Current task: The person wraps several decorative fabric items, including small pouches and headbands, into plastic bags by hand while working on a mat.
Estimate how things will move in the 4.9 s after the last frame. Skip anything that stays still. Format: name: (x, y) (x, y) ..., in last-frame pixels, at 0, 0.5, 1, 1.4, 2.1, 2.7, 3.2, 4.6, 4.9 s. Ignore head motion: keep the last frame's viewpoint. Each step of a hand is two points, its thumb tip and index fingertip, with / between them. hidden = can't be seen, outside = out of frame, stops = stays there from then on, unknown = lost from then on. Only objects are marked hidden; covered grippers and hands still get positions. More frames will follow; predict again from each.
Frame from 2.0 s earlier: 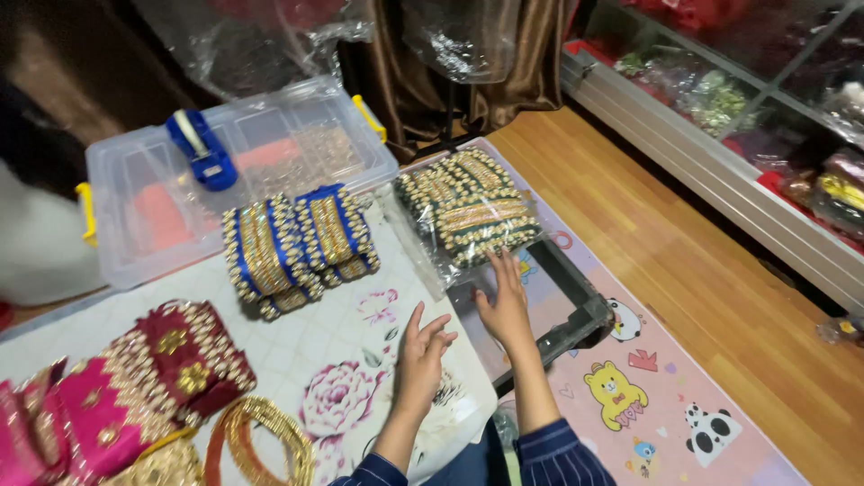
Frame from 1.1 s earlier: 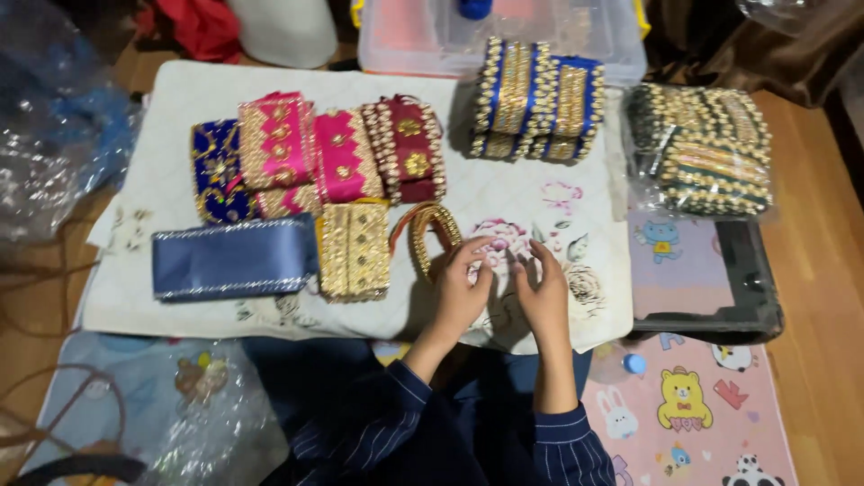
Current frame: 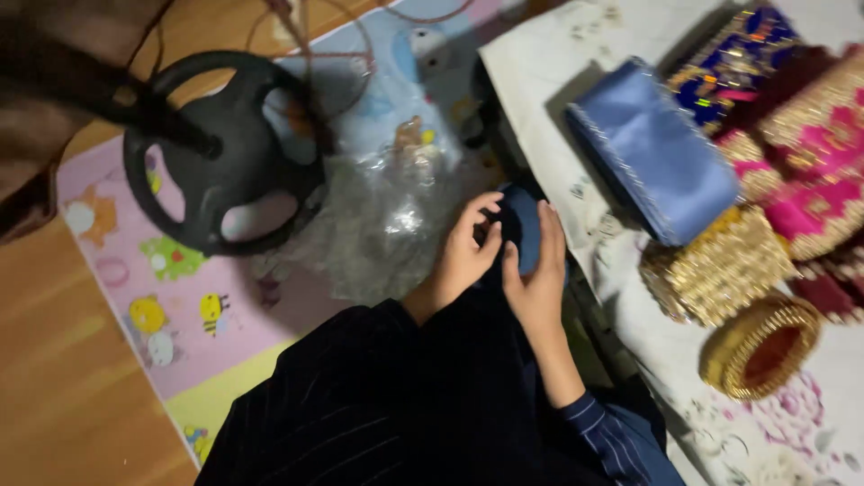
clear plastic bag: hidden (395, 162) (397, 162) (376, 147) (421, 157) (485, 164) (621, 300) outside outside
left hand: (497, 226)/(497, 198) (413, 231)/(400, 215) (417, 226)/(413, 230) (387, 214)/(392, 226) (344, 147)/(334, 128) (373, 117)/(365, 76) (438, 90)/(557, 171) (723, 378)/(733, 381) (722, 415)/(748, 371)
right hand: (509, 244)/(541, 205) (434, 257)/(439, 216) (425, 251)/(430, 210) (422, 245)/(413, 209) (490, 251)/(487, 252) (661, 253)/(682, 221) (840, 406)/(853, 401) (679, 400)/(714, 398) (684, 406)/(716, 400)

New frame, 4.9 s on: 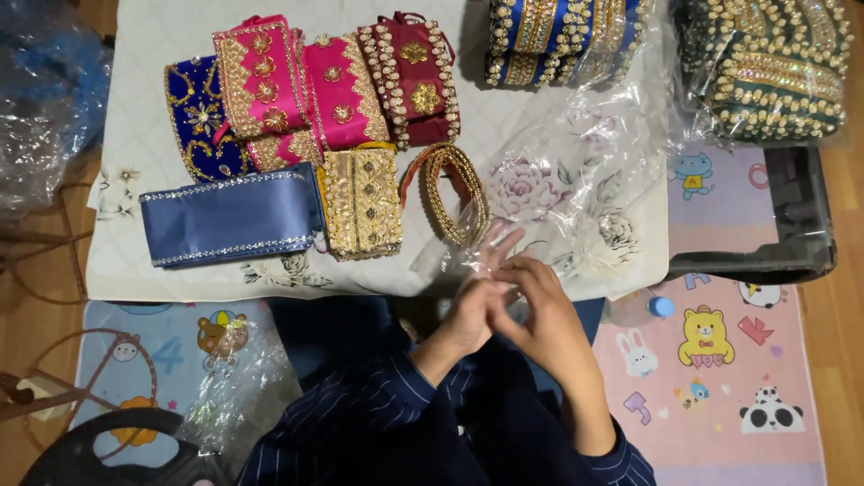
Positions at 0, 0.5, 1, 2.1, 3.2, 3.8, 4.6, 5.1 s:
clear plastic bag: (567, 182) (566, 189) (567, 180) (586, 185) (581, 172) stops
left hand: (508, 282)/(499, 221) (493, 244)/(509, 231) (549, 271)/(564, 254) (573, 311)/(581, 298) (496, 251)/(507, 202) (447, 252)/(433, 207) (332, 131)/(289, 89) (333, 100)/(275, 60)
right hand: (490, 307)/(494, 280) (564, 266)/(555, 270) (596, 259)/(591, 256) (535, 201)/(581, 168) (509, 306)/(501, 311) (479, 237)/(472, 227) (391, 184)/(385, 169) (364, 178)/(360, 156)

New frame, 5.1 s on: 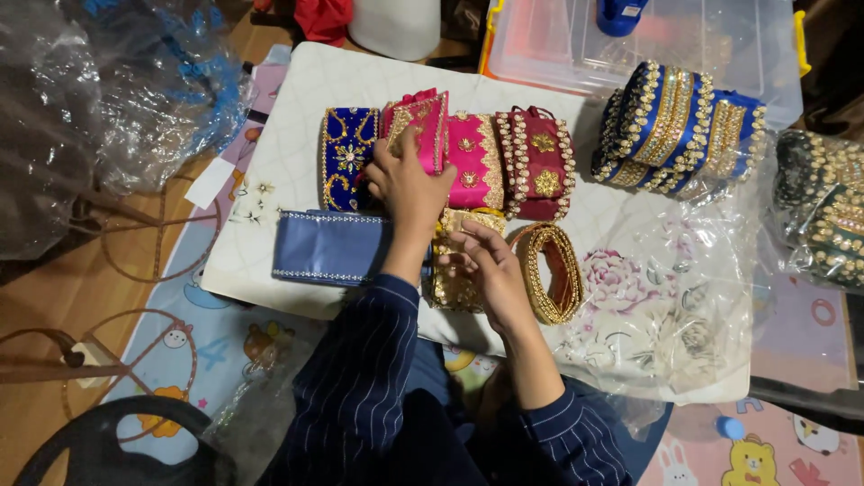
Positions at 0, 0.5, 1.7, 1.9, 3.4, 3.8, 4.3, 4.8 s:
clear plastic bag: (668, 277) (668, 277) (668, 277) (668, 277) (682, 304) (692, 294) (703, 307) (704, 315)
small pink gold-embroidered band: (416, 132) (453, 158) (484, 253) (502, 277) outside (600, 446) (663, 408) (660, 374)
left hand: (450, 167)/(412, 126) (467, 195)/(433, 157) (506, 245)/(452, 211) (496, 249)/(468, 225) (652, 349)/(670, 338) (660, 360)/(672, 328) (652, 381)/(671, 337) (680, 430)/(728, 408)
right hand: (469, 243)/(466, 222) (478, 197)/(465, 195) (522, 240)/(514, 226) (529, 263)/(527, 250) outside/(638, 446) (631, 416)/(621, 386) (699, 427)/(701, 418) (652, 393)/(691, 404)

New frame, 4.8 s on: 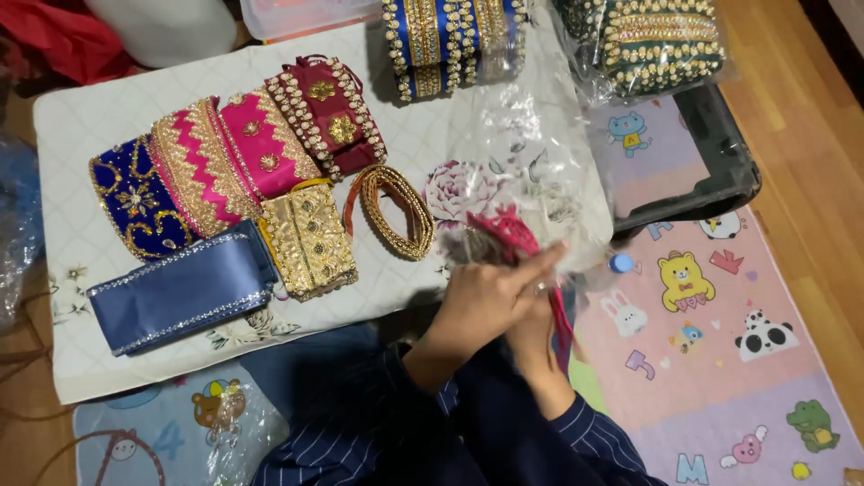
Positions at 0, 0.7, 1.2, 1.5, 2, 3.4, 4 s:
clear plastic bag: (527, 175) (512, 245) (504, 255) (499, 251) (496, 236) (496, 207) (496, 207)
small pink gold-embroidered band: (516, 246) (493, 203) (478, 185) (467, 174) (452, 158) (438, 149) (438, 149)
wide pink band with gold medallions: (262, 142) (262, 142) (262, 142) (262, 142) (262, 142) (268, 124) (277, 119)
left hand: (539, 286)/(564, 248) (540, 356)/(561, 343) (500, 257)/(501, 218) (478, 240)/(458, 204) (470, 236)/(451, 200) (294, 161)/(292, 139) (312, 171)/(303, 128)
right hand: (524, 264)/(556, 257) (519, 178)/(528, 164) (500, 235)/(517, 187) (479, 229)/(498, 185) (484, 190)/(491, 194) (377, 208)/(357, 179) (371, 219)/(347, 192)

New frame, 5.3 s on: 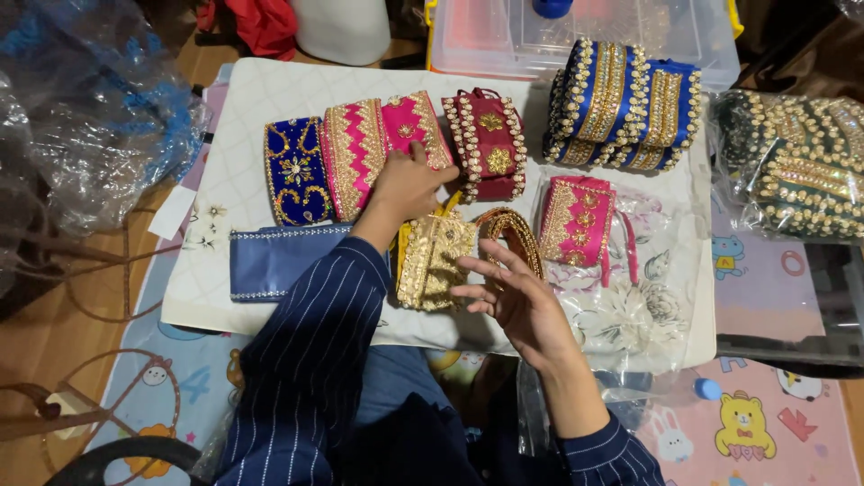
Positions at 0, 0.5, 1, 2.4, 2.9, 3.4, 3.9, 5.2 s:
clear plastic bag: (607, 290) (607, 290) (607, 290) (607, 290) (607, 290) (607, 290) (627, 321) (652, 326)
wide pink band with gold medallions: (414, 132) (394, 117) (501, 252) (520, 300) (563, 331) (717, 351) outside (632, 367)
left hand: (431, 189)/(455, 165) (395, 132)/(385, 106) (499, 335)/(521, 330) (476, 265)/(465, 277) (543, 314)/(523, 308) outside/(593, 415) (617, 363)/(618, 337) (620, 405)/(659, 385)
right hand: (508, 273)/(484, 242) (498, 273)/(474, 244) (543, 258)/(504, 257) (580, 321)/(551, 333) (587, 352)/(576, 313) (735, 373)/(710, 340) (752, 436)/(714, 395) (650, 383)/(637, 374)

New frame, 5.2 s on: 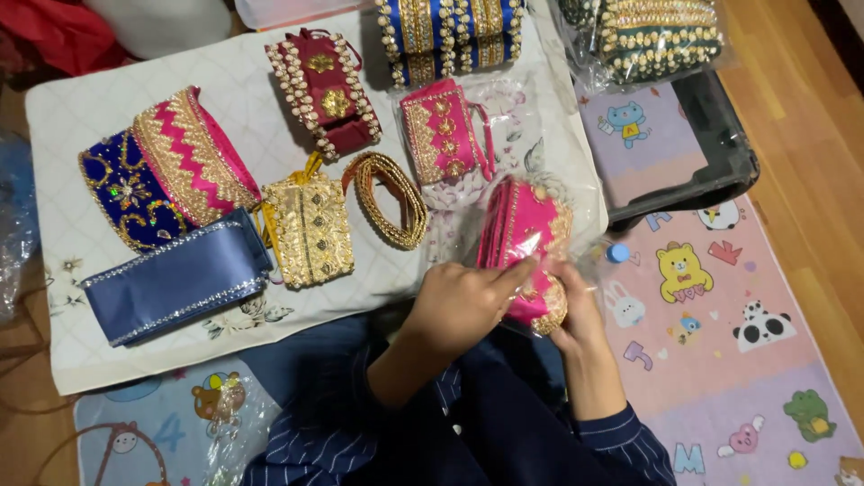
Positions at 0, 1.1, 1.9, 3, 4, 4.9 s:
clear plastic bag: (499, 209) (512, 236) (510, 232) (509, 223) (493, 211) (493, 211)
small pink gold-embroidered band: (439, 132) (439, 132) (449, 155) (439, 142) (427, 153) (427, 153)
wide pink band with gold medallions: (527, 254) (528, 164) (525, 151) (506, 119) (489, 125) (489, 125)
left hand: (509, 292)/(534, 261) (505, 220)/(509, 197) (459, 208)/(469, 165) (486, 200)/(491, 151) (419, 230)/(392, 173) (253, 217)/(225, 193)
right hand: (553, 262)/(544, 258) (561, 186)/(551, 189) (551, 184)/(565, 186) (525, 179)/(554, 152) (448, 290)/(443, 209) (235, 168)/(270, 146)

